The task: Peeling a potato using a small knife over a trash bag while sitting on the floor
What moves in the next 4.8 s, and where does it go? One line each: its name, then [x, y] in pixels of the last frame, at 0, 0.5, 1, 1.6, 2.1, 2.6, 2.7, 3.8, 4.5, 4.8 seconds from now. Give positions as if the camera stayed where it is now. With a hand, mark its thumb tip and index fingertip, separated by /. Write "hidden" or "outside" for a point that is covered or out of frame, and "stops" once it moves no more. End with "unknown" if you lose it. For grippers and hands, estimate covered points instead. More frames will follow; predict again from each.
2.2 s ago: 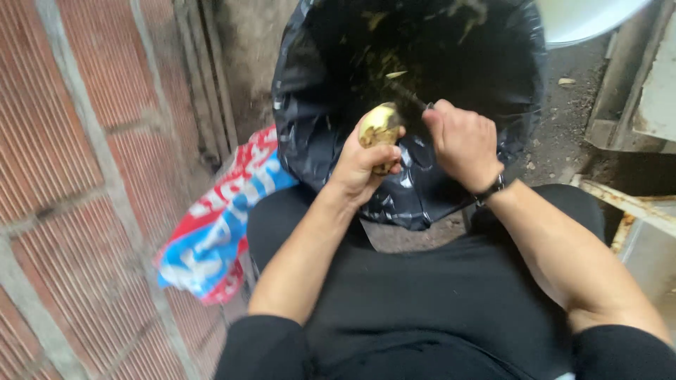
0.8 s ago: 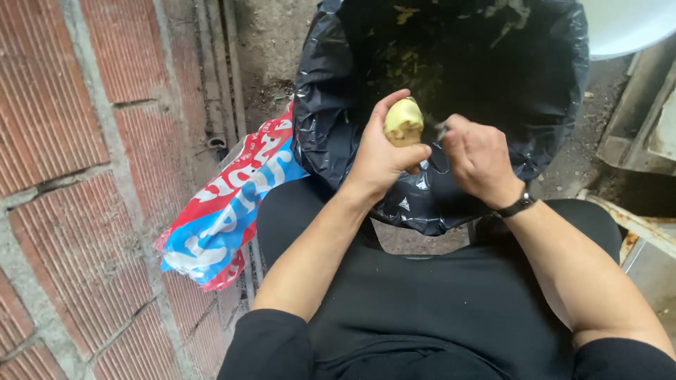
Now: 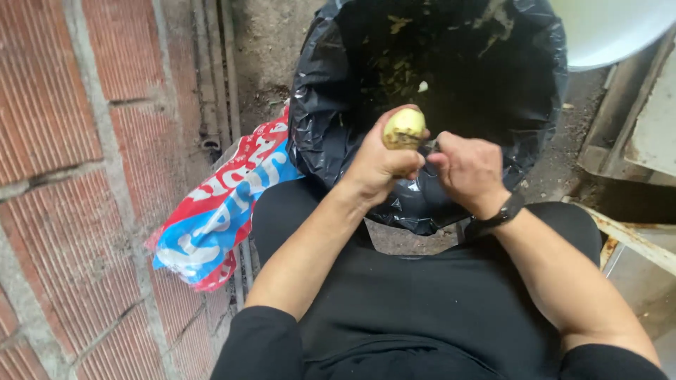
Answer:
partly peeled potato: [404, 131] [402, 131] [401, 127] [403, 132] [396, 129] [392, 116] [397, 121] [389, 127] [385, 126] [384, 123]
small metal peeling knife: [430, 144] [443, 105] [419, 124] [437, 120] [434, 116] [432, 120] [434, 109] [409, 129] [408, 136] [406, 124]
left hand: [422, 161]/[411, 105] [419, 160]/[406, 107] [427, 156]/[402, 91] [417, 156]/[402, 119] [408, 154]/[396, 118] [405, 133]/[391, 106] [404, 118]/[397, 106] [370, 110]/[381, 105] [361, 110]/[376, 102] [361, 108]/[374, 103]
right hand: [426, 159]/[445, 155] [448, 122]/[461, 133] [423, 141]/[438, 145] [441, 133]/[457, 138] [433, 130]/[455, 135] [436, 134]/[451, 141] [438, 122]/[448, 133] [413, 138]/[435, 140] [409, 147]/[430, 145] [408, 133]/[431, 136]

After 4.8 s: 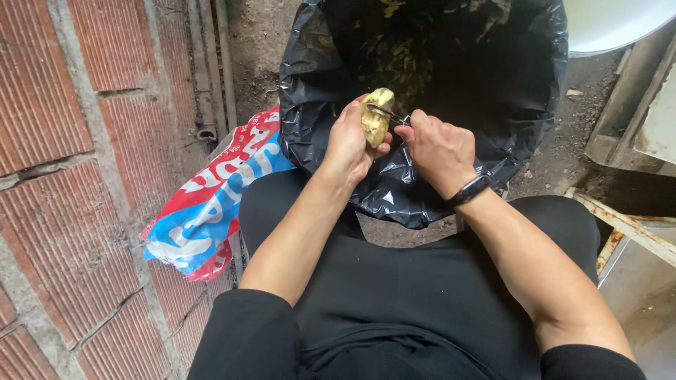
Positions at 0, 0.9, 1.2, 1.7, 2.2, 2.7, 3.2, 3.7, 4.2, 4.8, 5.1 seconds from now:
partly peeled potato: [376, 116] [377, 115] [387, 115] [387, 116] [400, 118] [390, 114] [384, 115] [382, 115] [392, 122] stops
small metal peeling knife: [396, 117] [397, 112] [432, 101] [410, 121] [439, 100] [418, 113] [422, 110] [410, 117] [424, 111] [410, 135] [402, 135]
left hand: [352, 101]/[365, 96] [354, 101]/[368, 96] [365, 97]/[380, 89] [359, 101]/[375, 89] [388, 105]/[390, 99] [409, 133]/[393, 97] [416, 136]/[396, 96] [403, 130]/[386, 100] [412, 138]/[398, 101] [404, 145]/[390, 97] [409, 150]/[395, 101]
right hand: [398, 127]/[422, 129] [397, 123]/[420, 122] [431, 109]/[450, 120] [406, 132]/[431, 126] [446, 109]/[450, 122] [421, 125]/[442, 127] [422, 131]/[428, 125] [410, 128]/[430, 134] [430, 117]/[424, 131] [412, 150]/[424, 138] [406, 151]/[429, 141]

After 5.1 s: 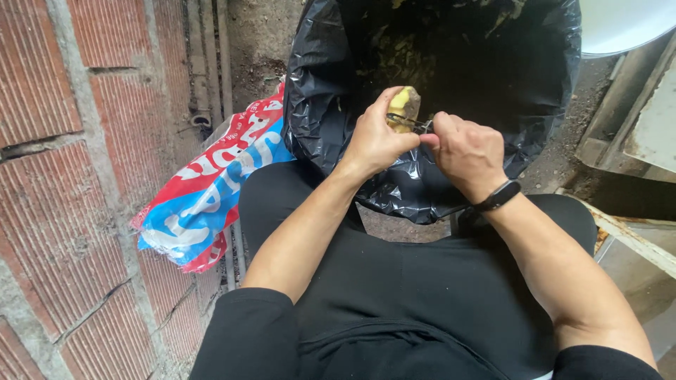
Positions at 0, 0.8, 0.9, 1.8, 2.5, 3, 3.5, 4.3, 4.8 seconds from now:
partly peeled potato: [402, 110] [401, 117] [418, 127] [400, 115] [398, 107] [400, 113] [402, 115] [397, 110] [399, 109]
small metal peeling knife: [416, 123] [425, 118] [431, 90] [435, 92] [425, 117] [431, 113] [440, 88] [423, 126] [420, 120]
left hand: [423, 139]/[410, 88] [411, 148]/[415, 105] [424, 166]/[428, 119] [412, 141]/[411, 112] [418, 139]/[405, 104] [416, 148]/[405, 111] [416, 150]/[405, 102] [388, 128]/[387, 92] [386, 128]/[383, 93]
right hand: [420, 140]/[442, 130] [426, 124]/[440, 125] [441, 101]/[459, 112] [438, 107]/[461, 115] [422, 124]/[445, 130] [432, 113]/[448, 126] [445, 102]/[465, 114] [424, 140]/[449, 141] [423, 123]/[443, 134]

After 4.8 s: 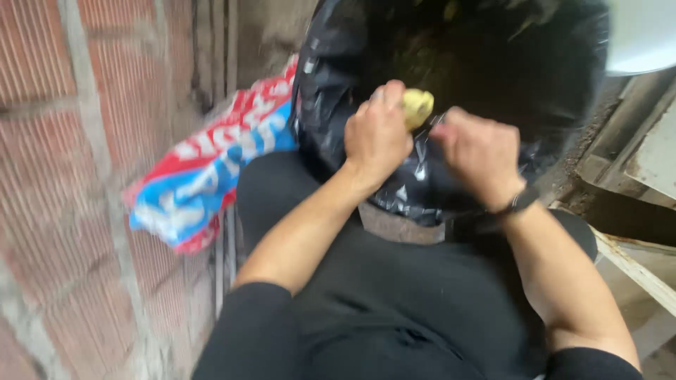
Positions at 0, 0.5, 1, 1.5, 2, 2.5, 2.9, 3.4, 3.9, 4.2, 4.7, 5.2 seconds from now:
partly peeled potato: [414, 109] [412, 108] [410, 108] [418, 113] [423, 120] [422, 111] [428, 127] [440, 122] [425, 119] [427, 127] [428, 131] [409, 95]
small metal peeling knife: [434, 122] [441, 111] [444, 104] [452, 102] [459, 105] [433, 130] [470, 88] [471, 79] [461, 122] [455, 125] [461, 95] [500, 84]
left hand: [398, 127]/[400, 91] [395, 129]/[394, 95] [400, 133]/[392, 99] [428, 145]/[425, 99] [434, 154]/[436, 133] [439, 146]/[430, 91] [441, 165]/[439, 118] [454, 158]/[448, 103] [448, 156]/[446, 107] [446, 160]/[443, 116] [441, 175]/[444, 126] [406, 98]/[387, 69]
right hand: [438, 126]/[456, 138] [442, 120]/[464, 131] [444, 115]/[470, 125] [452, 118]/[476, 127] [455, 118]/[480, 127] [439, 143]/[461, 142] [474, 103]/[497, 115] [478, 94]/[473, 116] [470, 145]/[476, 145] [460, 148]/[475, 145] [467, 109]/[485, 126] [507, 100]/[491, 123]

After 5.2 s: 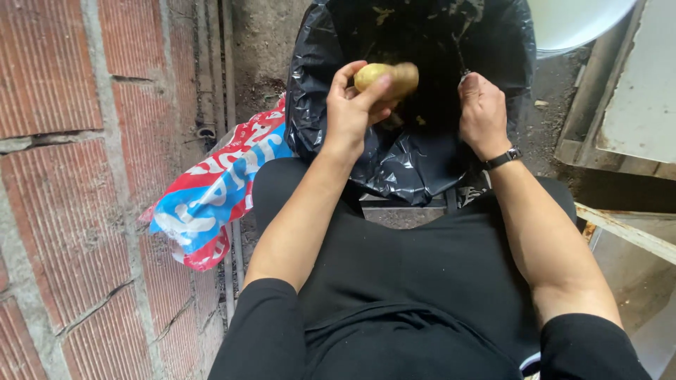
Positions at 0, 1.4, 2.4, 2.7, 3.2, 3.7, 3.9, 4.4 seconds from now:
partly peeled potato: [386, 81] [389, 116] [402, 96] [393, 93] [402, 82] [415, 103] [410, 100] [407, 95]
small metal peeling knife: [463, 65] [507, 18] [504, 28] [471, 45] [419, 92] [430, 72] [420, 96] [422, 107]
left hand: [383, 82]/[365, 64] [431, 96]/[426, 91] [415, 93]/[388, 73] [423, 104]/[391, 78] [425, 101]/[410, 77] [425, 123]/[413, 104] [420, 118]/[411, 90] [413, 113]/[403, 89]
right hand: [469, 76]/[462, 102] [528, 17]/[482, 64] [517, 39]/[483, 73] [480, 56]/[460, 83] [428, 106]/[433, 95] [436, 81]/[450, 92] [433, 99]/[448, 110] [432, 112]/[445, 117]

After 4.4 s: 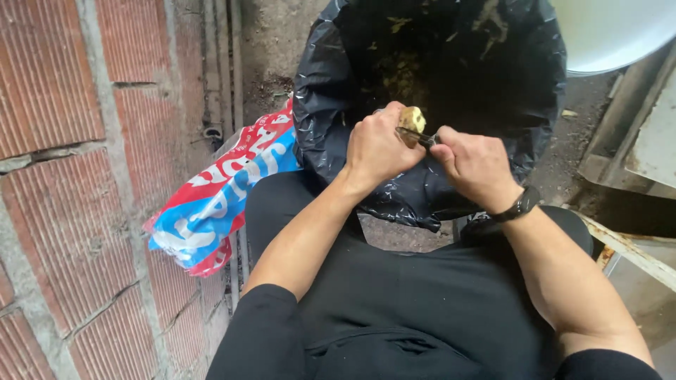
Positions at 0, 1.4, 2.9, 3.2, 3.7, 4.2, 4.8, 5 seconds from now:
partly peeled potato: [410, 126] [405, 132] [399, 114] stops
small metal peeling knife: [425, 138] [430, 120] [433, 118] [413, 127] [441, 93] [424, 114] [422, 117] [431, 108]
left hand: [415, 145]/[406, 118] [422, 160]/[424, 140] [400, 138]/[385, 91] [399, 132]/[374, 79] [398, 133]/[377, 79] [395, 129]/[372, 70] [412, 140]/[398, 110] [413, 137]/[397, 105]
right hand: [435, 147]/[448, 149] [434, 130]/[448, 134] [431, 131]/[455, 135] [416, 134]/[441, 141] [446, 103]/[467, 116] [426, 121]/[451, 136] [422, 131]/[446, 129] [428, 121]/[452, 124]

